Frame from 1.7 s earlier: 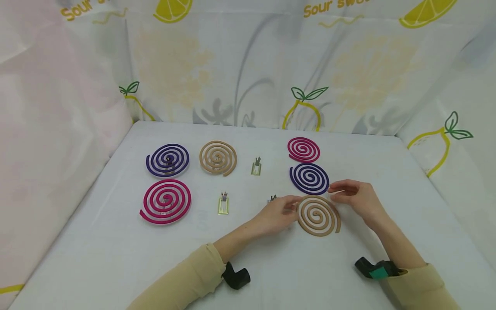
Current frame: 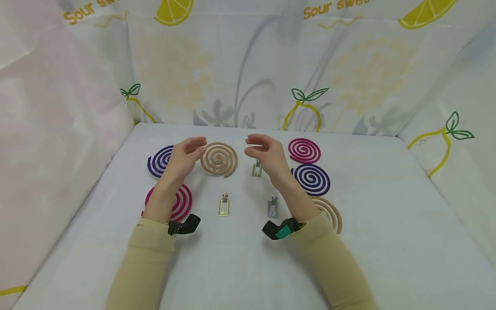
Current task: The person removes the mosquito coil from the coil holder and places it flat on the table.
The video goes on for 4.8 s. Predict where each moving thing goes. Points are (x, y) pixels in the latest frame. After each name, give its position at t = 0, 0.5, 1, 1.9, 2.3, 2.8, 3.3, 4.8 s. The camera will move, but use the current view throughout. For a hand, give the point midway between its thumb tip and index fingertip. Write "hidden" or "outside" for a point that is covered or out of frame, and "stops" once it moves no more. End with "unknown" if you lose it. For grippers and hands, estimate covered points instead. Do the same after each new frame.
tan spiral mosquito coil: (219, 159) (219, 159) (219, 160) (218, 161) (218, 160) (218, 158) (221, 153) (238, 152)
left hand: (200, 143) (195, 147) (197, 152) (197, 155) (198, 154) (198, 152) (201, 150) (220, 152)
right hand: (242, 144) (233, 149) (229, 161) (228, 161) (228, 160) (228, 159) (231, 157) (249, 153)

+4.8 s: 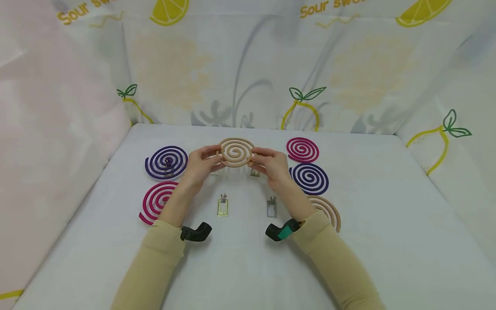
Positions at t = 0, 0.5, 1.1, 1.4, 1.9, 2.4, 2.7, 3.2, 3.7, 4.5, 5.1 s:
tan spiral mosquito coil: (236, 152) (253, 149) (276, 149) (285, 149) (299, 148) (309, 147) (316, 146) (324, 147) (332, 152) (337, 155) (339, 157)
left hand: (218, 152) (234, 149) (258, 149) (268, 149) (279, 147) (289, 146) (296, 146) (301, 149) (311, 154) (317, 156) (323, 157)
right hand: (247, 153) (264, 152) (288, 151) (298, 151) (310, 148) (322, 146) (330, 146) (339, 146) (347, 150) (353, 154) (354, 157)

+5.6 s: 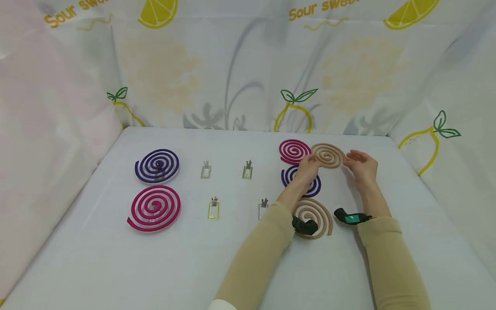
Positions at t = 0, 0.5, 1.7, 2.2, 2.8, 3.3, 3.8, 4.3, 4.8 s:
left hand: (317, 158) (318, 157) (317, 159) (300, 160) (249, 167) (195, 167) (145, 174) (131, 186) (134, 196)
right hand: (344, 157) (343, 157) (342, 152) (323, 137) (270, 157) (225, 170) (186, 181) (174, 198) (172, 209)

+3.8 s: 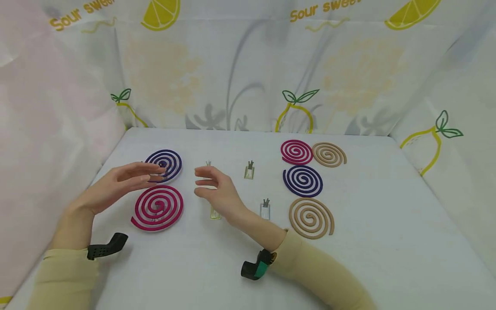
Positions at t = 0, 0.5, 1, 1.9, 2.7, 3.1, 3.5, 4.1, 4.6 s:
magenta spiral mosquito coil: (158, 208) (158, 208) (157, 208) (157, 207) (158, 205) (165, 200) (171, 194) (182, 186) (201, 185)
left hand: (148, 174) (134, 186) (138, 196) (137, 199) (138, 196) (144, 193) (149, 188) (161, 182) (178, 180)
right hand: (189, 181) (177, 198) (175, 208) (172, 210) (175, 205) (181, 198) (186, 191) (199, 182) (218, 180)

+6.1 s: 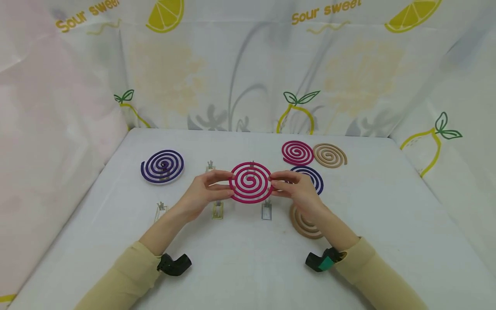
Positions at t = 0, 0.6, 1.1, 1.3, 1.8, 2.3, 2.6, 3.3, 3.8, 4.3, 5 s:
magenta spiral mosquito coil: (250, 182) (265, 181) (275, 179) (280, 176) (292, 172) (304, 172) (308, 171) (321, 169) (329, 171) (334, 173) (336, 176)
left hand: (228, 184) (244, 182) (254, 179) (259, 176) (272, 170) (283, 169) (288, 167) (300, 166) (309, 168) (312, 170) (313, 173)
right hand: (268, 178) (282, 178) (291, 175) (296, 174) (309, 169) (321, 166) (324, 165) (336, 164) (344, 166) (348, 167) (350, 169)

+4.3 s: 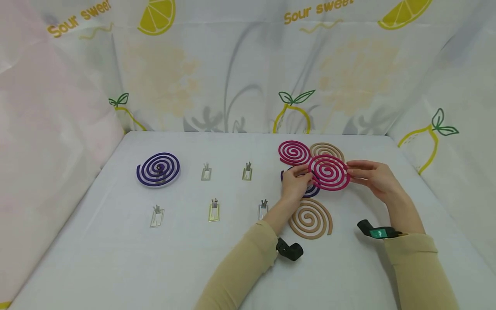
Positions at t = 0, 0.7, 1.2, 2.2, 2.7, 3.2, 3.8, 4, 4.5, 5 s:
magenta spiral mosquito coil: (329, 172) (332, 175) (336, 177) (340, 184) stops
left hand: (308, 170) (310, 172) (314, 174) (325, 180) (327, 181) (328, 181) (329, 181) (329, 182) (320, 179) (288, 173)
right hand: (344, 166) (347, 168) (350, 169) (358, 171) (357, 170) (356, 170) (355, 170) (356, 170) (353, 161) (334, 159)

